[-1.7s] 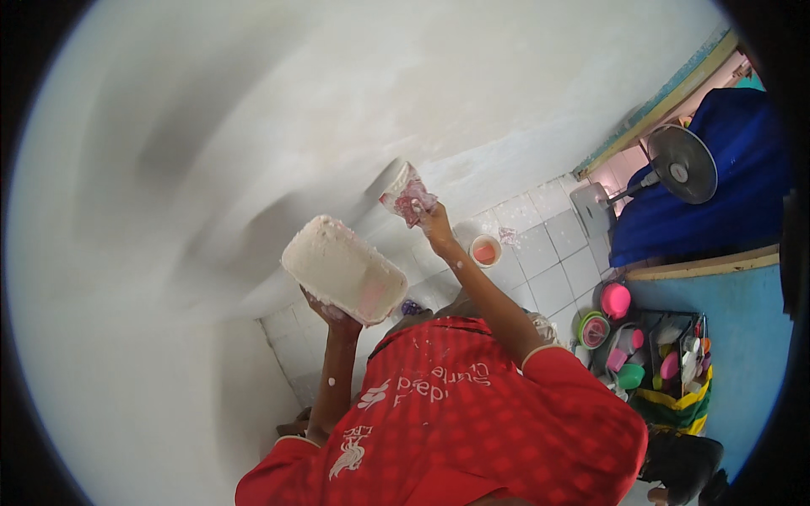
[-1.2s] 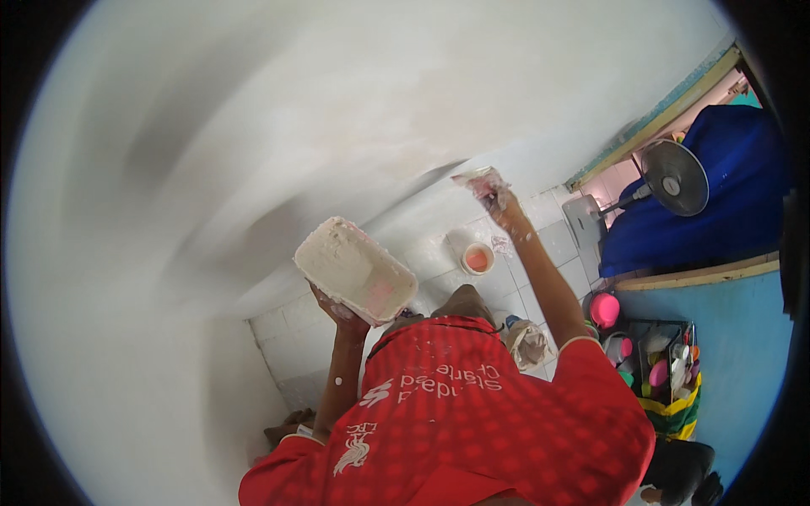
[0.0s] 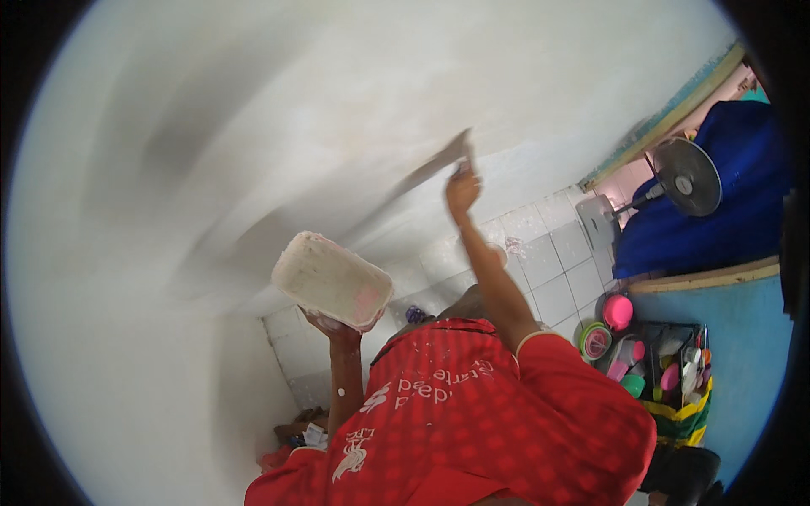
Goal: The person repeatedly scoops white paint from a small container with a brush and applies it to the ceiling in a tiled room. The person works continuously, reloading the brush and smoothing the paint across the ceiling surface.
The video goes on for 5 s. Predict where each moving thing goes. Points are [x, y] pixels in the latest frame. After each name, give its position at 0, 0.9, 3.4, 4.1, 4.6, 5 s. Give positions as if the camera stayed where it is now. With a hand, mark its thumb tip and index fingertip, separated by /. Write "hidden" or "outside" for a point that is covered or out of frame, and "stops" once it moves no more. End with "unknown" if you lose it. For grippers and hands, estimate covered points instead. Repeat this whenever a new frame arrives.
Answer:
red paint-covered scraper: [467, 152] [454, 159] [385, 222] [509, 151] [577, 121] [433, 173]
right hand: [459, 167]/[468, 148] [456, 158]/[449, 160] [386, 227]/[385, 217] [511, 145]/[502, 143] [581, 127]/[577, 118] [424, 182]/[440, 162]

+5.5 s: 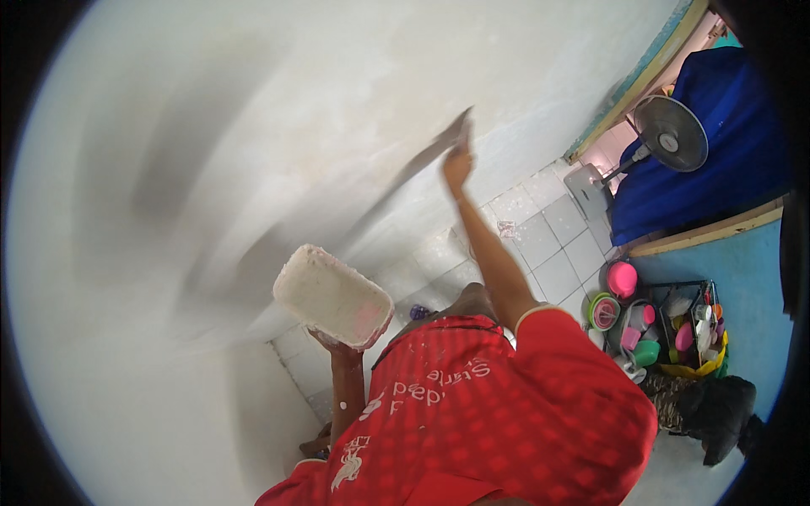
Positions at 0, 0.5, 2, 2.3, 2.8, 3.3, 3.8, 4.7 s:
rectangular plastic paint container: [333, 297] [369, 275] [506, 203] [497, 184] [492, 175] [496, 205] [492, 210] [460, 222]
red paint-covered scraper: [463, 137] [423, 209] [528, 166] [539, 205] [536, 187] [551, 141] [514, 155] [555, 107]
left hand: [304, 318]/[326, 286] [343, 295]/[347, 262] [529, 208]/[479, 209] [524, 202]/[470, 206] [510, 196]/[456, 198] [471, 225]/[448, 202] [460, 231]/[446, 202] [433, 243]/[410, 217]
right hand: [456, 146]/[471, 127] [431, 211]/[423, 210] [551, 186]/[536, 171] [554, 202]/[534, 190] [547, 190]/[538, 182] [565, 143]/[557, 138] [524, 152]/[517, 151] [557, 114]/[553, 108]

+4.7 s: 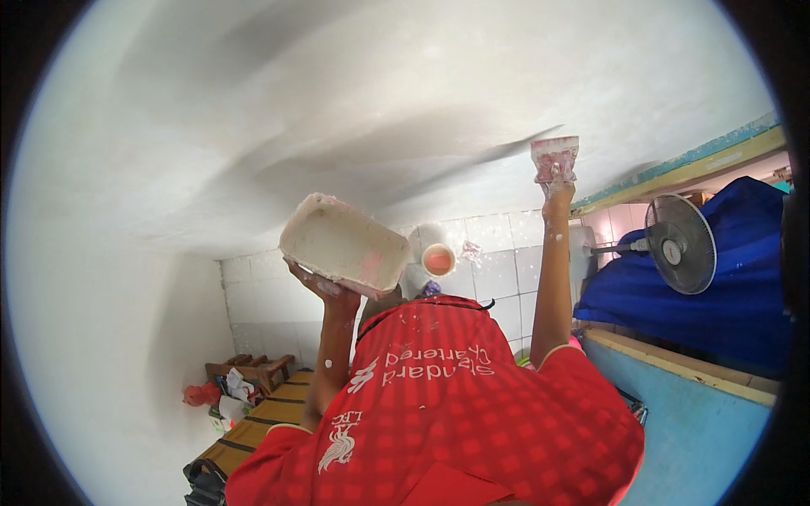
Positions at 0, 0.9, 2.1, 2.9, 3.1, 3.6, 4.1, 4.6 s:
rectangular plastic paint container: [344, 245] [337, 263] [343, 252] [335, 269] [335, 256] [351, 270] [351, 261] [393, 265]
red paint-covered scraper: [554, 159] [517, 166] [469, 138] [489, 146] [371, 178] [519, 160] [359, 199] [482, 227]
left hand: [300, 258]/[303, 222] [330, 282]/[298, 253] [303, 267]/[307, 231] [333, 290]/[298, 262] [337, 270]/[297, 249] [354, 290]/[316, 260] [318, 283]/[330, 244] [357, 274]/[366, 235]
right hand: [552, 168]/[553, 159] [511, 166]/[517, 160] [480, 135]/[471, 136] [471, 154]/[485, 147] [369, 186]/[376, 165] [514, 164]/[521, 159] [364, 219]/[359, 207] [501, 239]/[502, 213]

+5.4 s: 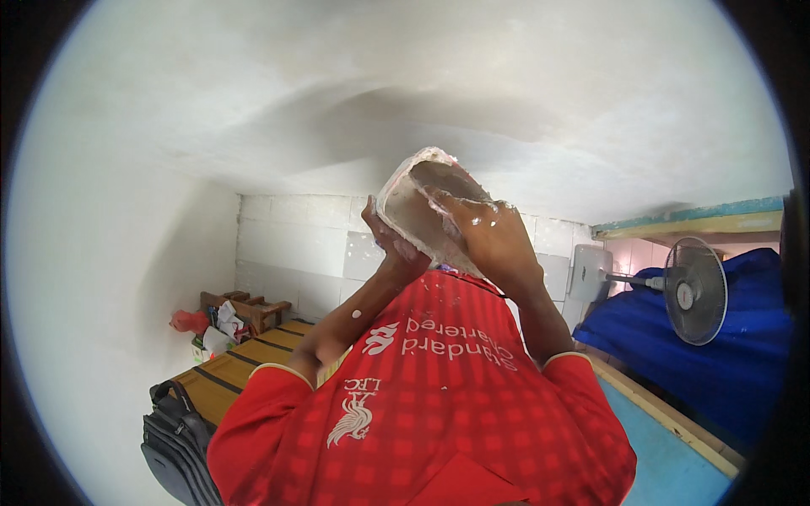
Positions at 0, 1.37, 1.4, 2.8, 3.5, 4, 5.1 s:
rectangular plastic paint container: [424, 209] [423, 214] [423, 215] [443, 228] [446, 288] [435, 261] [414, 264]
red paint-covered scraper: [437, 205] [517, 192] [518, 189] [537, 216] [495, 218] [488, 195] [501, 176]
left hand: [401, 220]/[395, 189] [407, 211]/[409, 181] [415, 216]/[413, 183] [428, 214]/[462, 201] [418, 278]/[440, 254] [406, 254]/[429, 236] [392, 251]/[415, 235]
right hand: [445, 229]/[432, 195] [538, 202]/[530, 187] [538, 201]/[529, 186] [547, 228]/[547, 217] [504, 226]/[501, 217] [488, 197]/[486, 192] [503, 172]/[499, 171]

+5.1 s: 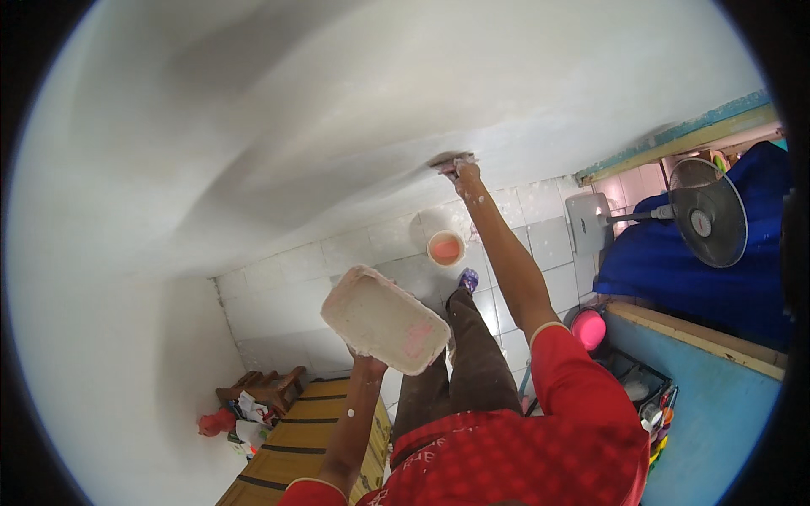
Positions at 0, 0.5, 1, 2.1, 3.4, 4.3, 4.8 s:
rectangular plastic paint container: [385, 319] [380, 325] [361, 346] [368, 337] [407, 302] [444, 288] [439, 303]
red paint-covered scraper: [452, 166] [474, 182] [381, 194] [501, 168] [414, 304] [460, 304] [508, 235]
left hand: [353, 317]/[375, 283] [348, 326]/[372, 287] [328, 351]/[350, 296] [339, 345]/[358, 298] [355, 300]/[387, 270] [409, 288]/[422, 261] [417, 312]/[411, 287]
right hand: [452, 161]/[447, 161] [468, 187]/[470, 180] [378, 204]/[387, 183] [503, 177]/[500, 168] [427, 315]/[417, 294] [470, 303]/[466, 286] [522, 234]/[511, 227]

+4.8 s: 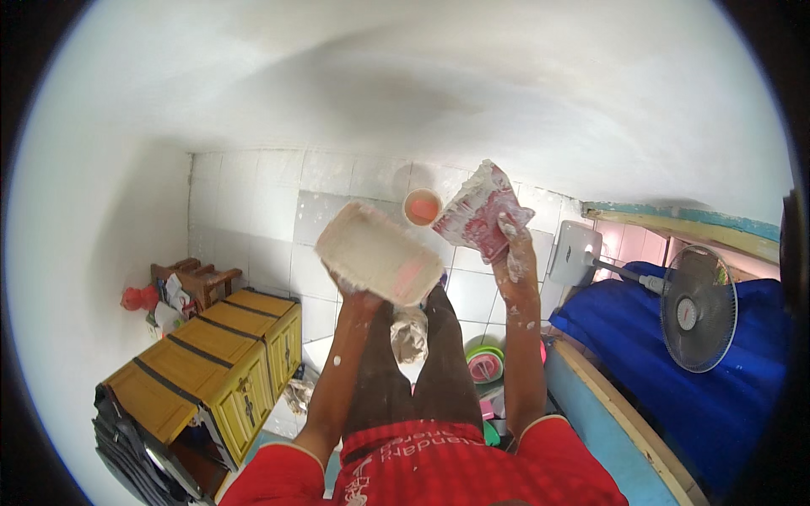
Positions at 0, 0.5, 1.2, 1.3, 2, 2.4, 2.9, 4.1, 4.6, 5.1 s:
rectangular plastic paint container: [378, 253] [350, 255] [341, 265] [340, 267] [309, 277] [280, 262] [281, 260] [282, 265] [302, 275] [368, 255]
red paint-covered scraper: [483, 211] [458, 152] [451, 104] [454, 88] [498, 132] [357, 133] [377, 122] [515, 153] [367, 144] [369, 276]
left hand: [349, 251]/[358, 224] [319, 267]/[333, 239] [307, 282]/[322, 250] [305, 284]/[320, 252] [279, 289]/[299, 247] [249, 257]/[271, 231] [252, 273]/[273, 231] [250, 272]/[277, 230] [272, 252]/[300, 230] [324, 246]/[346, 227]
right hand: [500, 218]/[491, 205] [469, 157]/[467, 149] [456, 98]/[450, 94] [458, 86]/[451, 82] [488, 131]/[509, 124] [362, 139]/[368, 118] [374, 121]/[389, 108] [502, 152]/[507, 148] [366, 148]/[364, 133] [381, 293]/[381, 274]

